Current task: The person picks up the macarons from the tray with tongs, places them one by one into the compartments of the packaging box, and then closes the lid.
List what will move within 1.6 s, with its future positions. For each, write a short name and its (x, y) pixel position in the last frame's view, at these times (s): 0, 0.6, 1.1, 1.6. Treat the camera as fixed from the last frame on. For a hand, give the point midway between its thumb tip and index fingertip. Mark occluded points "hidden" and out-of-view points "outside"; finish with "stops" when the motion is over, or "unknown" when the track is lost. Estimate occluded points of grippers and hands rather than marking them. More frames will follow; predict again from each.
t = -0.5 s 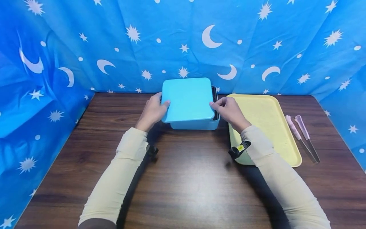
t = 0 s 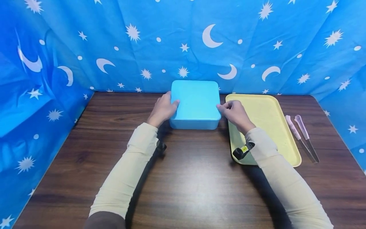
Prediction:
left hand: (166, 95) (166, 97) (174, 94) (178, 93)
right hand: (210, 108) (210, 108) (202, 95) (201, 95)

